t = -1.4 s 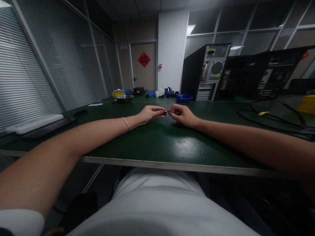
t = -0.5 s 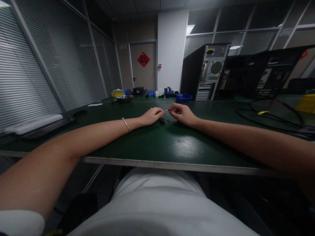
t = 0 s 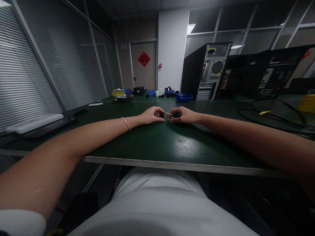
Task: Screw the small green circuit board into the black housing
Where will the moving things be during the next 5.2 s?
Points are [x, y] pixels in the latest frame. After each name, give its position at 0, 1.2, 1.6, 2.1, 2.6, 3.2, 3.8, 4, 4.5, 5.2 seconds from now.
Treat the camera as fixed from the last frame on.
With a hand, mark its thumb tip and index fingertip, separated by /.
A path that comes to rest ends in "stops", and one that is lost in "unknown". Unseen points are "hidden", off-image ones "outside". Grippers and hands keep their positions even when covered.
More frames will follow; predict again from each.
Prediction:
small black housing with green circuit board: [161, 115] [162, 111] [162, 112] [163, 115] [163, 113] [167, 112] [166, 112] [165, 111] stops
left hand: [165, 122]/[165, 115] [163, 117]/[163, 109] [163, 118]/[164, 110] [163, 117]/[165, 113] [164, 113]/[164, 113] [166, 113]/[164, 112] [165, 114]/[165, 108] stops
right hand: [171, 122]/[167, 119] [171, 118]/[165, 114] [167, 120]/[166, 119] [165, 120]/[166, 119] [167, 115]/[166, 114] [170, 111]/[169, 111] [168, 112]/[167, 111] stops

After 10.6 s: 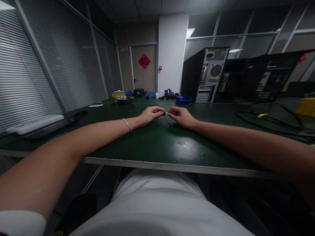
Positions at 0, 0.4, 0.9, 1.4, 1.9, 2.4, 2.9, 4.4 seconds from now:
small black housing with green circuit board: [163, 113] [162, 120] [162, 117] [162, 115] [163, 116] [164, 115] [163, 114] [162, 113]
left hand: [165, 114]/[165, 112] [166, 117]/[165, 121] [167, 123]/[165, 120] [164, 122]/[166, 114] [165, 123]/[166, 114] [167, 118]/[166, 114] stops
right hand: [168, 115]/[169, 116] [169, 114]/[170, 115] [169, 119]/[168, 119] [168, 123]/[168, 120] [166, 117]/[165, 114] [166, 118]/[165, 115] [166, 116]/[165, 112] [170, 111]/[169, 112]

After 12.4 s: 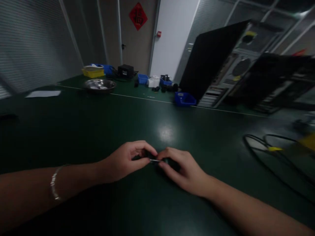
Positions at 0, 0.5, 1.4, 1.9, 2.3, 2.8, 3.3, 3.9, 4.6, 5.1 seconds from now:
small screwdriver with dark handle: [162, 161] [164, 161] [178, 154] [171, 161] [167, 166] [167, 168] [168, 169] [164, 170] [168, 168] [167, 169]
left hand: [153, 162]/[158, 157] [152, 162]/[155, 156] [151, 159]/[153, 153] [150, 161]/[153, 153] [151, 166]/[153, 158] [156, 172]/[155, 162] [153, 166]/[154, 160] [152, 169]/[153, 160] [152, 170]/[155, 161] [153, 164]/[155, 154]
right hand: [162, 166]/[157, 163] [162, 168]/[157, 162] [173, 158]/[169, 156] [170, 163]/[168, 168] [168, 171]/[166, 174] [167, 171]/[165, 176] [167, 174]/[165, 177] [164, 174]/[162, 176] stops

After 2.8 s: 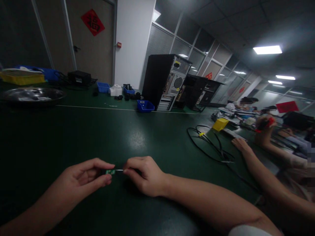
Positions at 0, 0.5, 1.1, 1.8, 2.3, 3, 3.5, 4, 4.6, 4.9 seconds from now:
small black housing with green circuit board: [110, 172] [111, 172] [110, 171] [112, 171] [110, 169] [109, 154] [109, 164] [109, 165] [109, 166] [111, 168]
small screwdriver with dark handle: [126, 170] [126, 171] [123, 173] [127, 171] [125, 172] [129, 164] [127, 168] [130, 169] stops
left hand: [114, 179]/[115, 169] [111, 173]/[113, 167] [110, 177]/[112, 168] [111, 178]/[114, 169] [111, 172]/[114, 162] [107, 160]/[110, 149] [109, 166]/[117, 159] [111, 169]/[117, 163] stops
right hand: [125, 174]/[125, 179] [124, 175]/[124, 179] [123, 177]/[121, 180] [124, 175]/[121, 178] [124, 176]/[121, 178] [126, 169]/[121, 167] [125, 172]/[115, 168] [125, 172]/[114, 167] [125, 171]/[115, 169] [125, 170]/[117, 169]

